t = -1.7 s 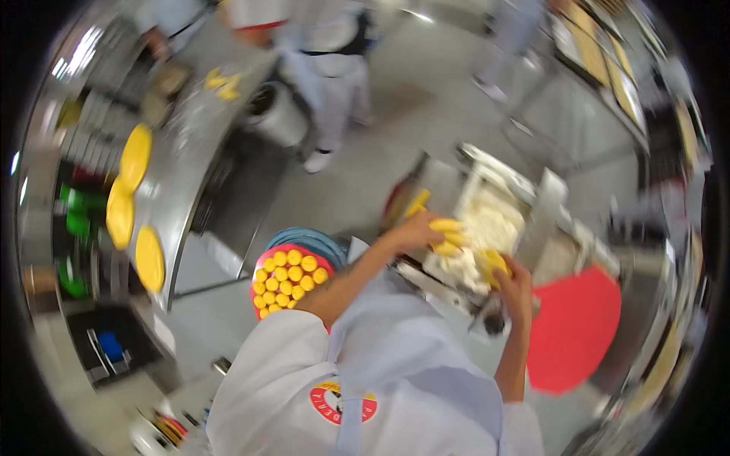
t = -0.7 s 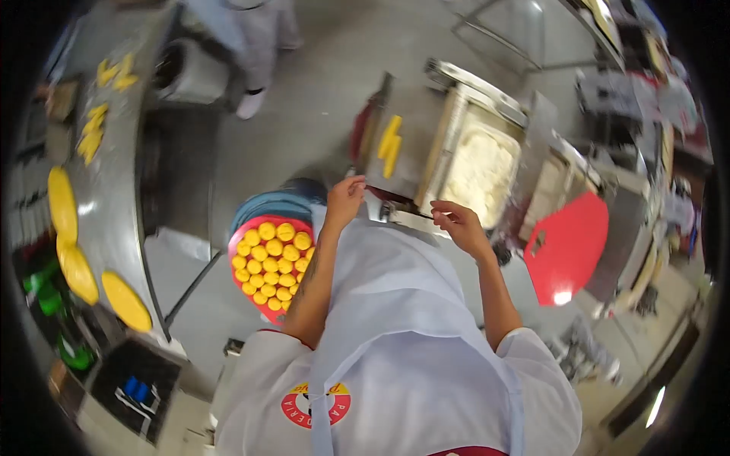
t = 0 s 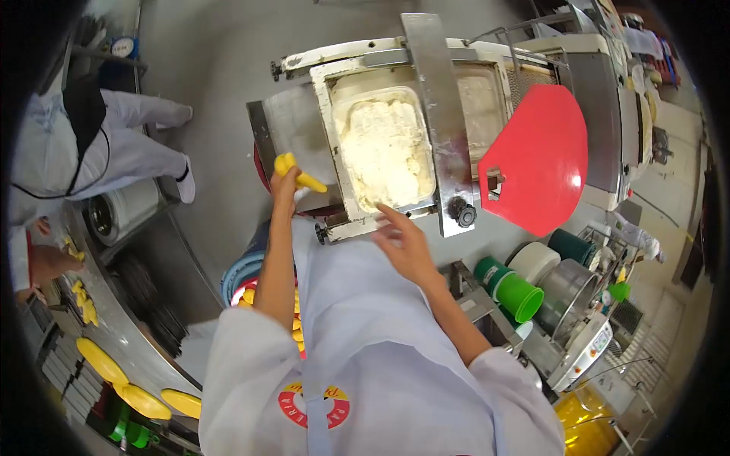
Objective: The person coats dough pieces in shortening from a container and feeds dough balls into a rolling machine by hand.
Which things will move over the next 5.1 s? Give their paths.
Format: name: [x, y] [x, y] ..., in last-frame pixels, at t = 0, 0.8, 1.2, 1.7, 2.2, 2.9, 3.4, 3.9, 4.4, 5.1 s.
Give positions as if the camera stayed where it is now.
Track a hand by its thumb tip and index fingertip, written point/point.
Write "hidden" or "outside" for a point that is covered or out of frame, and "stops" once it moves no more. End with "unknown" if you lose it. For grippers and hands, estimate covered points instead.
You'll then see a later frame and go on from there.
empty red tray: [536, 160] [536, 160] [536, 160] [536, 160] [536, 160] [602, 163] [595, 264] [559, 348] [552, 345] [536, 364]
yellow dough stick: [284, 165] [379, 175] [381, 160] [151, 409] hidden hidden hidden hidden hidden hidden
yellow dough stick: [309, 181] [415, 180] [400, 163] [150, 401] hidden hidden hidden hidden hidden hidden
left hand: [299, 168]/[294, 164] [386, 194]/[375, 184] [374, 177]/[370, 175] [161, 413]/[147, 406] [422, 228]/[418, 218] [582, 217]/[575, 202] [585, 276]/[579, 281] [579, 311]/[573, 318] [579, 324]/[572, 329] [539, 349]/[532, 346]
right hand: [375, 234]/[379, 207] [422, 189]/[415, 173] [410, 183]/[408, 172] [195, 366]/[163, 346] [498, 231]/[493, 233] [588, 179]/[578, 167] [607, 188]/[592, 183] [575, 332]/[566, 337] [556, 367]/[552, 364] [549, 175]/[537, 176]

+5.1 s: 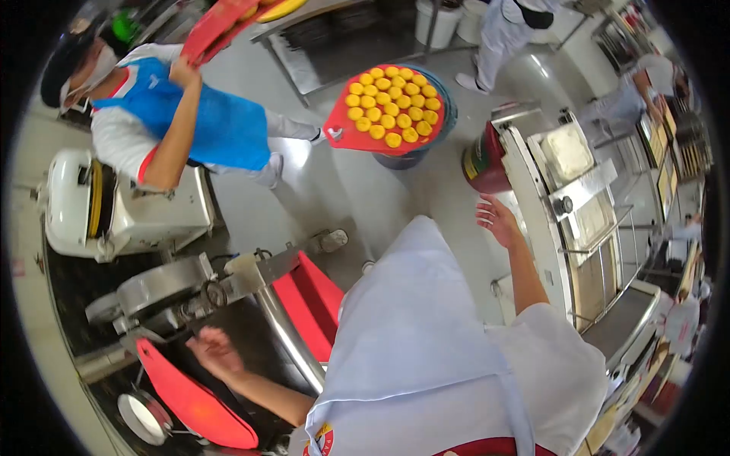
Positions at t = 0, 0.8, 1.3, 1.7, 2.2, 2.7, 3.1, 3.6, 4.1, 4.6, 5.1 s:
red tray of dough balls: [389, 108] hidden hidden hidden [397, 98] [396, 105] [402, 103] [450, 109] [484, 105] [483, 111] [489, 123]
left hand: [195, 338]/[201, 323] [378, 179]/[378, 185] [354, 178]/[354, 190] [367, 167]/[368, 176] [342, 175]/[343, 182] [328, 128]/[335, 136] [322, 109]/[328, 118] [362, 42]/[365, 49] [411, 8]/[410, 13] [419, 15]/[418, 20] [488, 45]/[488, 34]
right hand: [490, 198]/[477, 198] [468, 100]/[464, 103] [468, 99]/[470, 108] [461, 102]/[464, 109] [446, 93]/[446, 95] [447, 87]/[448, 91] [461, 95]/[462, 98] [527, 155]/[522, 157] [556, 191]/[556, 192] [550, 190]/[554, 194] [545, 84]/[557, 91]

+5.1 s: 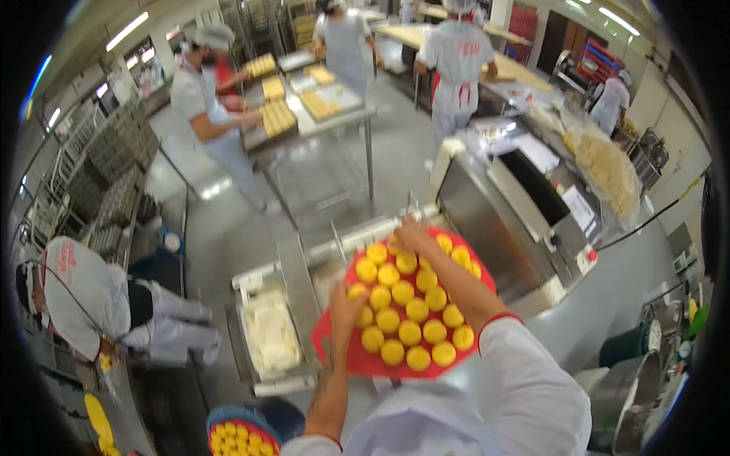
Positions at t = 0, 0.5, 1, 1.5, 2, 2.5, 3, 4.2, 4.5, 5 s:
yellow dough ball: [397, 243] [450, 249] [570, 163] hidden hidden hidden hidden hidden hidden hidden
yellow dough ball: [357, 293] [376, 255] [391, 231] [562, 179] hidden hidden hidden hidden hidden hidden
yellow dough ball: hidden [364, 269] [364, 269] [364, 269] [363, 267] [472, 258] [603, 173] hidden hidden hidden
yellow dough ball: hidden [408, 259] [408, 259] [408, 259] [408, 259] [408, 259] [424, 232] [561, 140] [536, 179] hidden
yellow dough ball: hidden [429, 257] [429, 257] [429, 257] [429, 257] [429, 257] [429, 257] [429, 257] [431, 256] [513, 250]
left hand: [364, 295]/[347, 288] [379, 253]/[363, 248] [399, 233]/[387, 224] [475, 242]/[464, 215] [374, 264]/[359, 254] [437, 228]/[427, 223] [436, 228]/[425, 221] [456, 227]/[439, 216] [446, 255]/[433, 249] [455, 223]/[441, 222]
right hand: [394, 247]/[398, 236] [464, 235]/[452, 231] [573, 167]/[572, 159] [558, 183]/[558, 171] [522, 250]/[518, 246] [485, 255]/[475, 246] [601, 174]/[604, 166] [559, 147]/[559, 139] [565, 175]/[559, 172] [519, 238]/[510, 236]

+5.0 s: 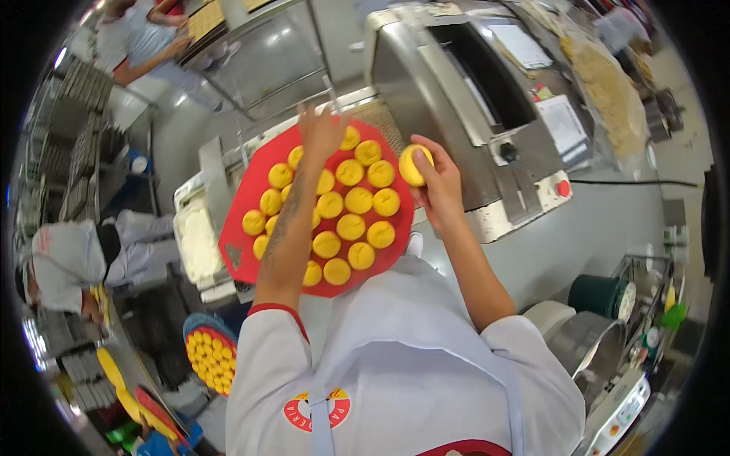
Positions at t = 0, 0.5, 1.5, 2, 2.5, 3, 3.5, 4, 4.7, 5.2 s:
yellow dough ball: [415, 164] [530, 20] hidden hidden hidden hidden hidden hidden hidden hidden
yellow dough ball: [348, 138] [352, 126] [425, 135] [588, 48] [506, 65] hidden hidden hidden hidden hidden
yellow dough ball: [367, 153] [367, 153] [367, 153] [388, 170] [533, 67] hidden hidden hidden hidden hidden
yellow dough ball: [381, 173] [381, 173] [381, 173] [381, 173] [381, 173] [413, 165] [615, 47] [513, 55] hidden hidden
yellow dough ball: [298, 157] [298, 157] [298, 157] [298, 157] [298, 157] [298, 157] [315, 150] [611, 107] [474, 177] [540, 22]
yellow dough ball: [281, 176] [281, 176] [281, 176] [281, 176] [281, 176] [281, 176] [281, 176] [281, 176] [281, 176] [303, 159]
left hand: [349, 116]/[336, 113] [354, 115]/[349, 110] [401, 121]/[398, 113] [396, 171]/[391, 151] [397, 134]/[380, 107] [398, 152]/[386, 148] [331, 148]/[315, 139] [430, 160]/[416, 127] [314, 165]/[293, 158] [297, 152]/[299, 143]
right hand: [421, 149]/[414, 142] [528, 33]/[543, 23] [430, 142]/[428, 121] [578, 54]/[586, 46] [533, 78]/[545, 55] [434, 163]/[437, 133] [595, 44]/[607, 36] [571, 89]/[575, 71] [476, 169]/[476, 154] [542, 38]/[561, 21]

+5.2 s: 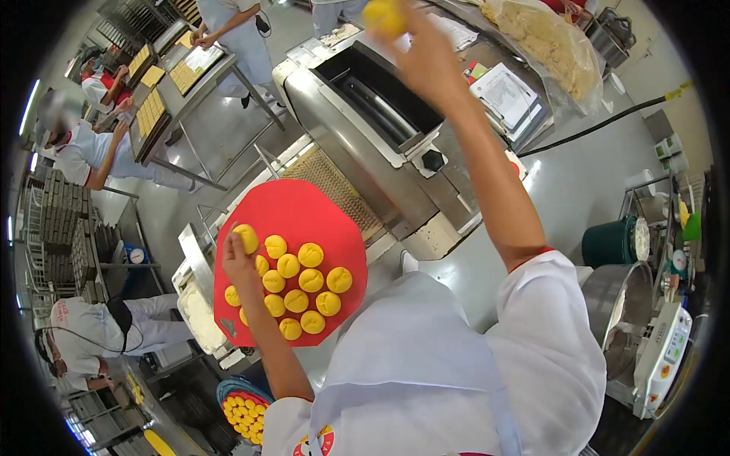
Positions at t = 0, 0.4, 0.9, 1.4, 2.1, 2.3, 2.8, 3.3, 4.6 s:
yellow dough ball: [384, 17] [358, 89] hidden hidden hidden hidden hidden hidden hidden
yellow dough ball: [244, 238] [401, 127] hidden hidden hidden hidden hidden hidden hidden
yellow dough ball: [275, 246] [275, 246] [275, 249] [320, 222] [397, 120] hidden hidden hidden hidden
yellow dough ball: [289, 266] [289, 266] [289, 266] [287, 266] [430, 82] [360, 69] hidden hidden hidden
yellow dough ball: [310, 254] [310, 254] [310, 254] [310, 254] [335, 207] [320, 214] [400, 108] hidden hidden
left hand: [234, 236]/[236, 225] [337, 224]/[304, 191] [284, 247]/[271, 238] [286, 266]/[274, 252] [369, 185]/[336, 148] [305, 204]/[303, 180] [306, 252]/[273, 225] [259, 342]/[250, 333] [213, 327]/[215, 332]
right hand: [391, 35]/[406, 1] [389, 131]/[388, 101] [349, 209]/[348, 191] [320, 231]/[327, 202] [415, 77]/[423, 48] [376, 74]/[380, 59] [403, 89]/[408, 84] [328, 282]/[330, 283] [213, 322]/[224, 318]

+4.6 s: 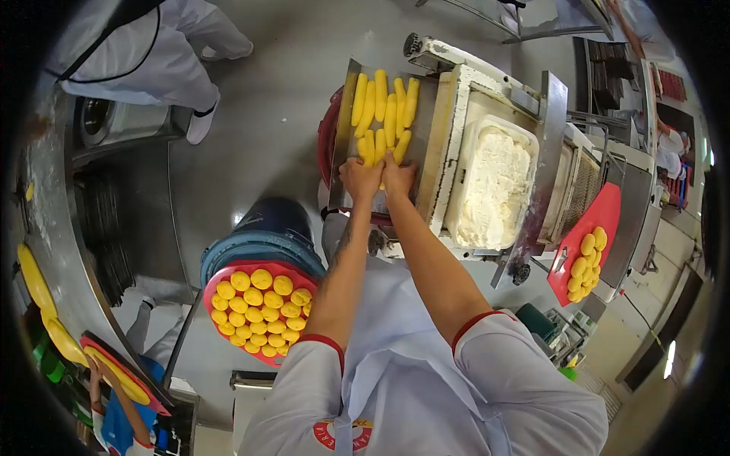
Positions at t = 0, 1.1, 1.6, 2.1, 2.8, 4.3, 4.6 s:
bunch of yellow dough sticks: [381, 148] [532, 186] [531, 198] [517, 194] [499, 200] hidden hidden
left hand: [381, 161]/[354, 160] [506, 203]/[515, 172] [502, 201]/[498, 174] [505, 217]/[500, 192] [484, 204]/[482, 193] [375, 103]/[358, 108] [388, 100]/[378, 104]
right hand: [387, 153]/[399, 159] [533, 209]/[542, 197] [554, 202]/[558, 186] [512, 216]/[535, 185] [517, 213]/[521, 185] [385, 101]/[395, 110] [394, 103]/[396, 105]

